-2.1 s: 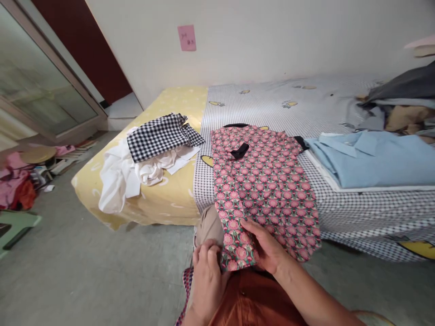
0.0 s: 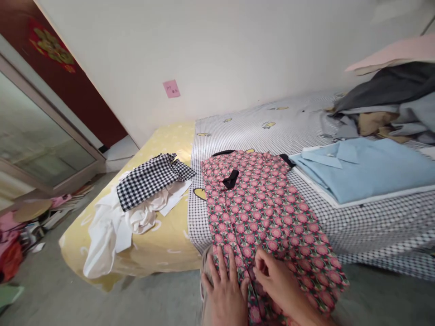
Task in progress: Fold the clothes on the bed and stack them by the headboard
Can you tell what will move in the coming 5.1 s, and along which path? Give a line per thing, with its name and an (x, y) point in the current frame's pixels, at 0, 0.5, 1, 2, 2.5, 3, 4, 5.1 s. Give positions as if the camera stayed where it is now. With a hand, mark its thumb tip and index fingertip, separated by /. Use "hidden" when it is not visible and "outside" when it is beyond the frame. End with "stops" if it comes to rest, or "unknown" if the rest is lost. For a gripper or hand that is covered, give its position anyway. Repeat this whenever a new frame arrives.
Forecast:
pink floral top with black trim: (265, 226) (261, 219) (261, 219) (250, 197) (245, 196) (244, 194) (247, 216) (241, 227)
right hand: (253, 270)/(258, 272) (217, 213)/(213, 200) (222, 204)/(218, 193) (229, 200)/(224, 195) (281, 169)/(283, 171) (270, 155)/(267, 153) (348, 235)/(337, 225) (311, 319)/(309, 322)

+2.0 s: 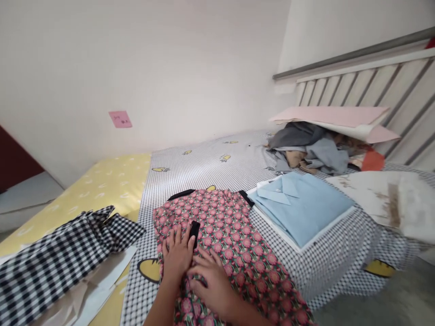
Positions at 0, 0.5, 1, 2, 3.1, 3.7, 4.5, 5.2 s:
pink floral top with black trim: (219, 258) (214, 249) (212, 251) (219, 290) (213, 312) (217, 314) (219, 314) (222, 310)
left hand: (190, 241)/(187, 228) (189, 241)/(184, 227) (190, 241)/(185, 227) (194, 239)/(186, 227) outside outside unknown
right hand: (191, 281)/(185, 270) (245, 212)/(246, 212) (232, 201)/(229, 197) (328, 309)/(309, 282) outside outside outside outside

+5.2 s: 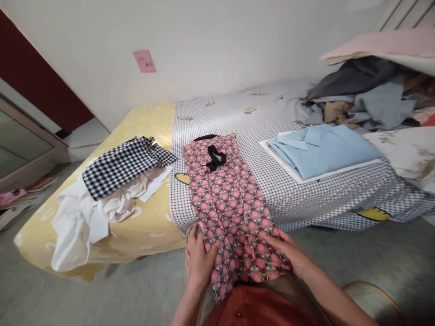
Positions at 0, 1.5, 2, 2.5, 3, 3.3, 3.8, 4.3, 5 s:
pink floral top with black trim: (228, 208) (218, 198) (216, 191) (215, 188) (218, 188) (219, 188) (218, 185) (219, 184) (219, 189)
right hand: (264, 234)/(259, 230) (234, 170)/(233, 162) (234, 170)/(232, 164) (231, 172)/(231, 163) (231, 174)/(232, 164) (238, 169)/(235, 164) (235, 151)/(234, 157) (235, 151)/(235, 142) (225, 159)/(223, 149)

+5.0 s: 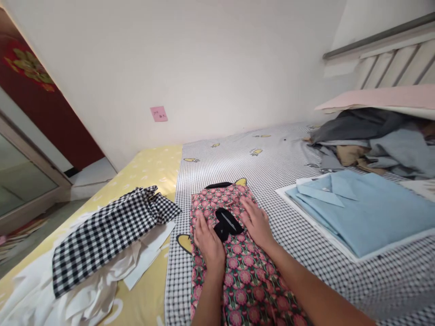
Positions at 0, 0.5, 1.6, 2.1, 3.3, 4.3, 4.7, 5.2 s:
pink floral top with black trim: (235, 255) (238, 257) (237, 261) (238, 260) (235, 257) outside outside (244, 310)
left hand: (207, 225)/(201, 212) (217, 230)/(218, 218) (219, 230)/(218, 217) (218, 229)/(213, 213) (220, 231)/(222, 219) outside outside outside
right hand: (240, 214)/(237, 201) (236, 222)/(230, 210) (242, 217)/(237, 221) (241, 225)/(235, 227) (245, 254)/(236, 238) outside outside outside

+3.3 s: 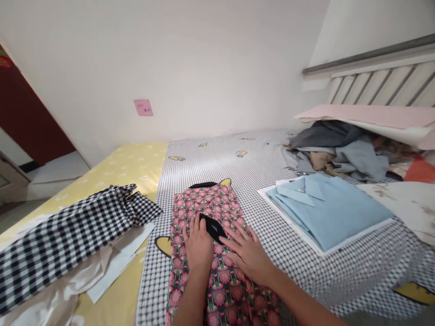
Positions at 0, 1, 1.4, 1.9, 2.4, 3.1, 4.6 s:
pink floral top with black trim: (217, 258) outside outside (223, 313) (215, 263) (214, 258) (217, 261)
left hand: (204, 232)/(206, 220) outside outside outside (189, 282)/(184, 275) (188, 264)/(181, 265) outside
right hand: (227, 255)/(219, 239) outside outside outside (251, 273)/(244, 259) (217, 277)/(203, 257) (212, 272)/(202, 256)

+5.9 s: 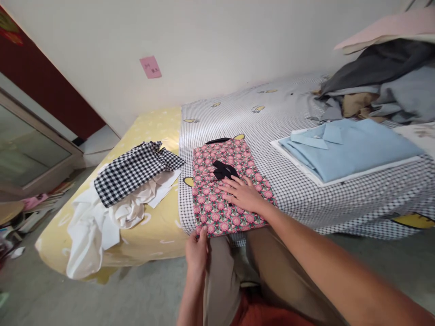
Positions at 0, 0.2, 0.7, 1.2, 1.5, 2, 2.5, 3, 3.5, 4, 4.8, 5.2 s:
left hand: (208, 224)/(205, 238) (207, 223)/(205, 239) (187, 225)/(186, 230) (222, 186)/(222, 176) (223, 187)/(220, 176) (224, 185)/(220, 174) stops
right hand: (224, 196)/(217, 186) (224, 196)/(217, 186) (223, 195)/(217, 186) (223, 194)/(219, 187) (230, 179)/(224, 173) (291, 194)/(286, 195) (274, 227)/(273, 217) (266, 217)/(260, 209) (282, 207)/(284, 223) (266, 189)/(264, 187) (267, 171)/(261, 164) (236, 184)/(231, 176)

